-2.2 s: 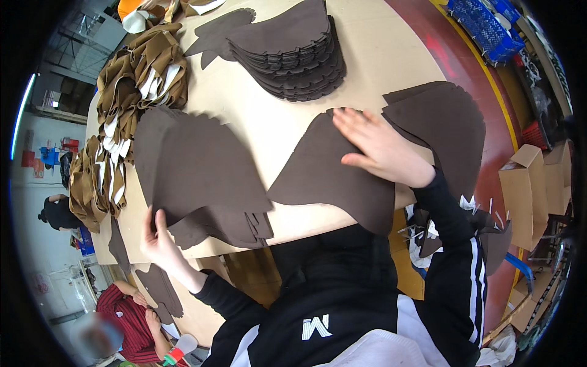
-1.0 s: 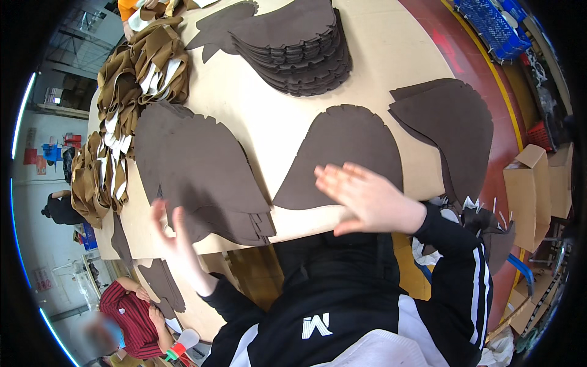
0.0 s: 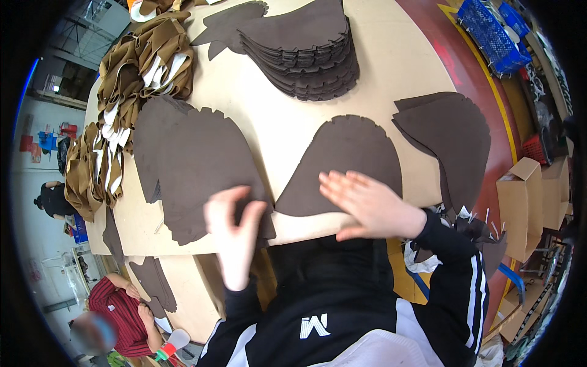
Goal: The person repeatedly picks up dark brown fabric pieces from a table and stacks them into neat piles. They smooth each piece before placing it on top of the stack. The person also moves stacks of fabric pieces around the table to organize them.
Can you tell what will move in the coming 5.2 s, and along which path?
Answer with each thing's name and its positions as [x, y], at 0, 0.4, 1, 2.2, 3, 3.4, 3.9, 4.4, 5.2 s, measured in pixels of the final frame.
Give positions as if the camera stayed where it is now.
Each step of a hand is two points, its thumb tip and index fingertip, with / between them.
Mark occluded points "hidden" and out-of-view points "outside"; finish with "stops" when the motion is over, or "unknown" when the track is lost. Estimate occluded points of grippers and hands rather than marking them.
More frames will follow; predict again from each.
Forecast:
dark brown fabric piece: [344, 167] [343, 169] [346, 174] [195, 187] hidden hidden hidden hidden hidden
dark brown fabric piece: hidden hidden hidden [346, 171] [198, 183] [198, 183] hidden hidden hidden
dark brown fabric piece: hidden hidden hidden hidden [340, 173] [338, 175] [254, 175] [206, 181] [206, 181]
dark brown fabric piece: hidden hidden hidden hidden hidden hidden [346, 166] [346, 166] [381, 167]
left hand: [253, 207]/[236, 192] [295, 197]/[280, 189] [288, 195]/[285, 185] [288, 200]/[282, 192] [296, 222]/[280, 188] [296, 218]/[285, 184] [194, 215]/[181, 199] [293, 218]/[283, 179] [207, 195]/[177, 177]
right hand: [337, 236]/[326, 185] [358, 246]/[340, 192] [371, 280]/[342, 235] [354, 275]/[332, 237] [342, 241]/[332, 191] [341, 203]/[340, 154] [357, 238]/[335, 209] [330, 254]/[314, 211] [405, 202]/[406, 173]

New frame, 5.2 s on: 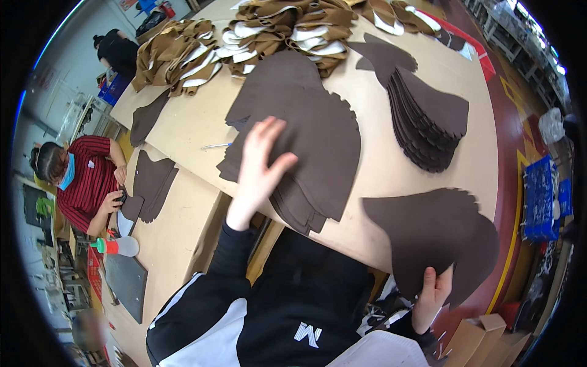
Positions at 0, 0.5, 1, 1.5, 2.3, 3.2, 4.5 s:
loose bundle of dark brown fabric pieces: [307, 161] [299, 158] [312, 171] [394, 178] [406, 184] [289, 61] [286, 82]
dark brown fabric piece: [429, 234] [476, 246] stops
left hand: [292, 160]/[282, 127] [247, 128]/[248, 127] [282, 188]/[282, 150] [336, 201]/[336, 145] [374, 225]/[370, 146] [257, 63]/[248, 47] [440, 94]/[425, 85]
right hand: [428, 267]/[438, 250] [346, 196]/[370, 169] [350, 210]/[385, 176] [413, 220]/[444, 175] [406, 227]/[452, 203] [406, 208]/[444, 173] [381, 236]/[384, 226]

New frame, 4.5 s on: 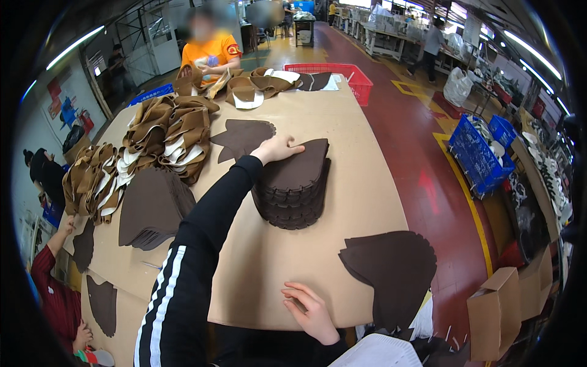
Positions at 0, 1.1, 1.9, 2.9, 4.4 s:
tall stack of dark brown fabric pieces: [293, 182] [284, 222] [316, 180] stops
dark brown fabric piece: [240, 142] [240, 142] [240, 142] [234, 159] [273, 278]
left hand: [303, 146]/[291, 143] [257, 282]/[242, 230] [293, 200]/[288, 178] [230, 182]/[234, 183] [264, 261]/[270, 242]
right hand: [284, 303]/[282, 293] [289, 301]/[288, 289] [294, 299]/[292, 289] [306, 290]/[304, 273] [277, 291]/[283, 254]

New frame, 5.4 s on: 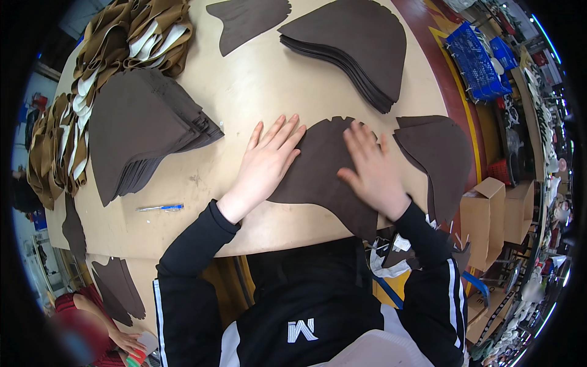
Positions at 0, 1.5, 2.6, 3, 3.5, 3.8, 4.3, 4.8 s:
dark brown fabric piece: [328, 172] [514, 243] hidden hidden hidden [452, 264] stops
dark brown fabric piece: [248, 20] [248, 20] [248, 20] [248, 20] [248, 20] [256, 32] [340, 141] [346, 151]
left hand: [296, 152]/[302, 127] [262, 139]/[269, 115] [287, 161]/[290, 134] [300, 161]/[303, 131] [281, 160]/[281, 145] [268, 154]/[275, 141] [248, 128]/[255, 117] [269, 156]/[266, 115]
right hand: [339, 174]/[347, 134] [510, 244]/[523, 248] [525, 161]/[540, 175] outside [224, 52]/[244, 28] [235, 74]/[249, 53] [312, 203]/[313, 176] [336, 210]/[333, 192]

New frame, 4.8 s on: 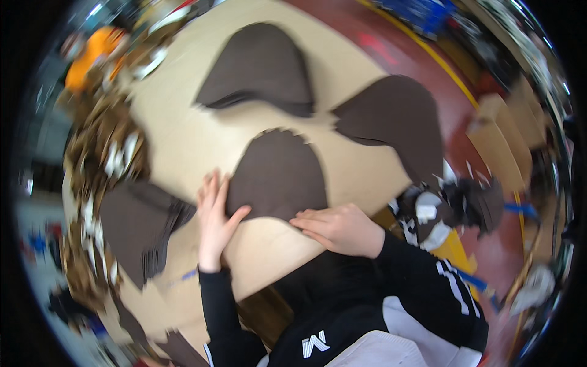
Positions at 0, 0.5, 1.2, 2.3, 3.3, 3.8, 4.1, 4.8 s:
dark brown fabric piece: [484, 202] [484, 202] [493, 203] [497, 93] [542, 161] [395, 120] stops
dark brown fabric piece: [278, 179] [272, 185] [252, 191] [181, 191] [231, 276] [231, 276] [232, 274] [282, 216]
left hand: [246, 205]/[226, 175] [222, 209]/[208, 181] [204, 214]/[198, 189] [167, 260]/[160, 250] [223, 213]/[229, 201] [182, 253]/[171, 241] [226, 249]/[201, 238] [251, 246]/[231, 229]
right hand: [313, 225]/[302, 212] [487, 172]/[498, 168] [468, 198]/[476, 194] [507, 152]/[512, 142] [525, 182]/[528, 180] [457, 200]/[463, 208] [480, 173]/[490, 171] [311, 277]/[283, 264]

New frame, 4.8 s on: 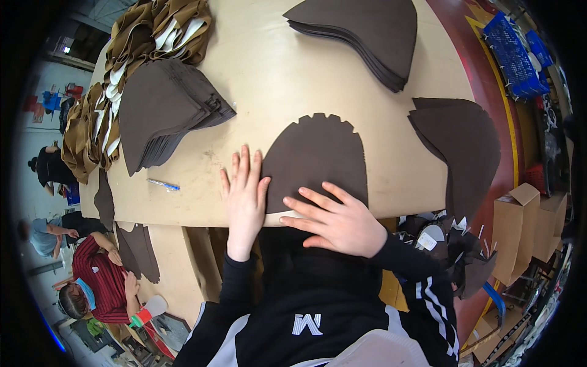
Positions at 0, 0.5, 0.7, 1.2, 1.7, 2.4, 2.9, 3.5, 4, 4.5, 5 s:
tall stack of dark brown fabric pieces: [365, 32] [365, 32] [365, 32] [365, 32] [365, 32] [365, 32] [365, 32] [365, 32] [365, 32] [365, 32] [362, 16]
dark brown fabric piece: [316, 165] [318, 165] [318, 165] [318, 165] [320, 167] [163, 109] stops
right hand: [309, 240]/[291, 213] [331, 139]/[324, 98] [298, 230]/[284, 180] [307, 241]/[288, 194] [353, 239]/[332, 216] [498, 129]/[511, 105] [516, 140]/[523, 124] [525, 160]/[526, 142] [525, 223]/[528, 198] [408, 82]/[434, 51] [379, 69]/[387, 38]

